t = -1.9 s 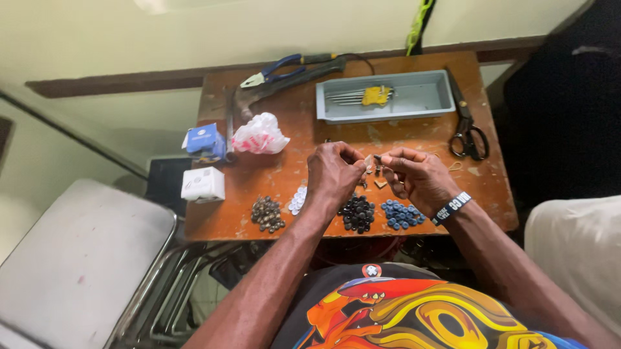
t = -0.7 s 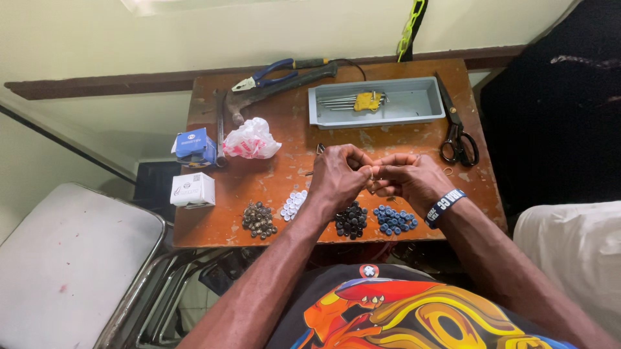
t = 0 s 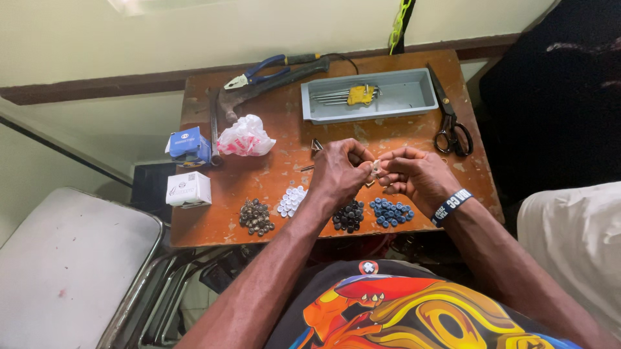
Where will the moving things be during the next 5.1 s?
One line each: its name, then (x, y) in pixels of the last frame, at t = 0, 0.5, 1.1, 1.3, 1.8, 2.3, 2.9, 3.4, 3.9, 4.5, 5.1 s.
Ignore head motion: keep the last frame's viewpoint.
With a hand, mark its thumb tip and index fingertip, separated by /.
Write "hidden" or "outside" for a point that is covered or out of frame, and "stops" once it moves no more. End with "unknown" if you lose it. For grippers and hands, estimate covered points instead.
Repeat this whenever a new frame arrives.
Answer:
small clear zip bag of metal parts: (376, 171) (374, 172) (383, 166) (381, 162) (363, 157) (336, 161) (325, 168) (346, 141) (383, 127) (369, 134) (372, 131)
tiny metal screw: hidden hidden hidden hidden hidden hidden hidden (371, 141) (398, 118) hidden hidden
left hand: (367, 163)/(370, 161) (366, 166)/(365, 166) (372, 165)/(384, 154) (374, 155)/(379, 151) (349, 159)/(360, 145) (324, 163)/(334, 152) (309, 160)/(325, 156) (332, 138)/(348, 133) (374, 129)/(388, 122) (359, 127)/(380, 121) (361, 129)/(376, 121)
right hand: (388, 162)/(385, 162) (383, 166)/(382, 169) (393, 154)/(388, 151) (391, 154)/(391, 144) (408, 131)/(403, 135) (373, 168)/(374, 165) (361, 165)/(370, 163) (379, 137)/(381, 134) (406, 115)/(412, 111) (379, 120)/(386, 120) (385, 131)/(396, 125)

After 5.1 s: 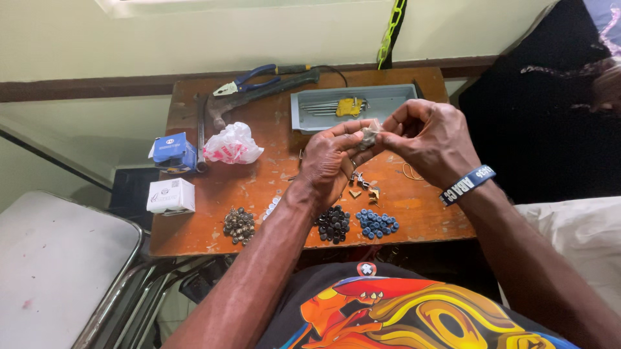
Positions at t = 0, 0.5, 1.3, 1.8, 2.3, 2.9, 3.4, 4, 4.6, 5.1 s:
small clear zip bag of metal parts: (369, 135) (375, 130) (320, 146) (328, 151) (336, 148) (354, 143) (345, 150) (349, 152) (363, 147) (350, 141)
left hand: (359, 132)/(373, 125) (360, 130)/(377, 121) (312, 151)/(326, 134) (316, 158)/(332, 143) (324, 153)/(340, 138) (344, 143)/(362, 135) (341, 136)/(355, 137) (344, 136)/(358, 142) (349, 146)/(374, 137) (336, 142)/(356, 133)
right hand: (382, 135)/(392, 130) (402, 110)/(393, 113) (363, 172)/(362, 169) (348, 176)/(355, 178) (364, 149)/(362, 145) (369, 133)/(374, 128) (356, 140)/(365, 138) (361, 137)/(368, 140) (374, 131)/(377, 135) (384, 133)/(382, 136)

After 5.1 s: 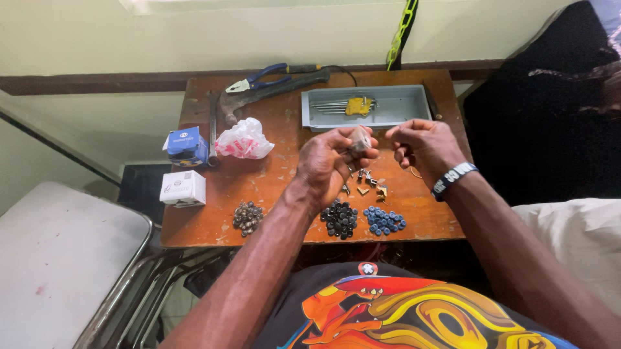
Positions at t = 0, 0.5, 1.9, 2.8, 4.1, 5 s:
small clear zip bag of metal parts: (360, 141) (324, 144) (371, 137) (366, 136) (378, 116) (366, 123)
left hand: (346, 141)/(366, 132) (312, 145)/(330, 134) (363, 135)/(379, 131) (357, 130)/(373, 126) (366, 121)/(378, 111) (360, 126)/(367, 117)
right hand: (394, 134)/(392, 137) (361, 170)/(364, 169) (385, 133)/(386, 128) (375, 127)/(373, 121) (398, 102)/(396, 104) (378, 129)/(387, 125)

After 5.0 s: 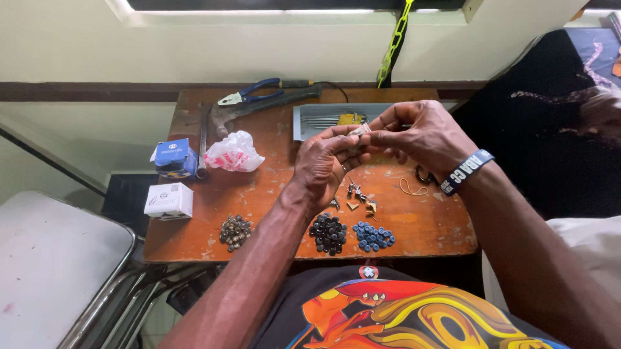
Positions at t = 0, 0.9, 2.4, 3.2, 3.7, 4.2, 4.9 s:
left hand: (354, 136)/(360, 128) (352, 132)/(357, 130) (356, 111)/(360, 110) (365, 104)/(372, 106) (370, 112)/(372, 115) (355, 106)/(362, 109) (359, 115)/(363, 116)
right hand: (371, 139)/(380, 136) (368, 132)/(378, 129) (374, 116)/(378, 117) (374, 110)/(380, 115) (371, 116)/(382, 123) (372, 119)/(379, 127) (365, 124)/(372, 125)

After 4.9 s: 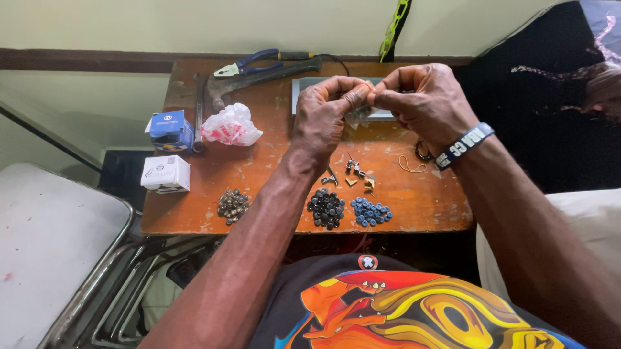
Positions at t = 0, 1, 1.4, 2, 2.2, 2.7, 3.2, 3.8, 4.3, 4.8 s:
small clear zip bag of metal parts: (359, 108) (344, 117) (326, 121) (249, 139) (243, 138) (231, 162) (215, 183) (196, 161) (197, 163) (192, 165)
left hand: (365, 88)/(369, 90) (350, 95)/(356, 97) (325, 102)/(330, 104) (231, 133)/(233, 127) (216, 143)/(220, 136) (201, 184)/(197, 166) (180, 194)/(176, 188) (155, 166)/(152, 158) (147, 163)/(153, 154) (150, 170)/(153, 161)
right hand: (371, 98)/(378, 99) (357, 107)/(367, 109) (344, 115)/(353, 118) (320, 141)/(323, 145) (276, 148)/(273, 142) (215, 160)/(218, 158) (201, 179)/(203, 179) (179, 161)/(182, 163) (190, 162)/(191, 163) (192, 172)/(197, 165)

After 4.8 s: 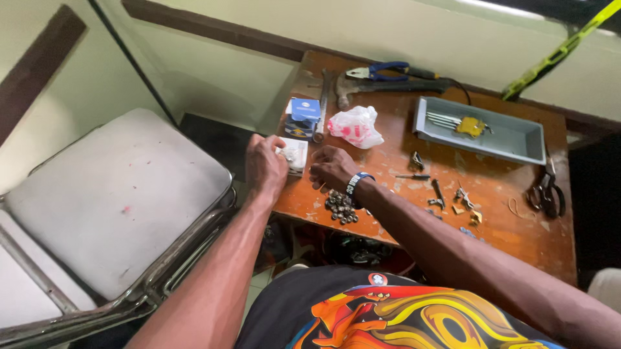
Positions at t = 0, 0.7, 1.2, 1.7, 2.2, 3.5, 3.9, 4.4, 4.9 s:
small clear zip bag of metal parts: (289, 154) (273, 154) stops
small blue cardboard box: (303, 118) (303, 118) (303, 118) (303, 118) (303, 118) (314, 94) (444, 164) (460, 178) (466, 176)
left hand: (276, 154)/(281, 146) (324, 60)/(356, 59) (502, 163)/(468, 137) (534, 178)/(492, 164) (499, 188)/(480, 181) (319, 108)/(308, 80) (444, 180)/(436, 148) (462, 143)/(453, 150) (455, 143)/(441, 149)
right hand: (312, 167)/(314, 160) (533, 127)/(468, 116) (500, 145)/(458, 137) (481, 158)/(472, 175) (452, 172)/(434, 191) (451, 183)/(445, 191) (458, 174)/(448, 164) (472, 179)/(474, 174) (512, 160)/(495, 159)

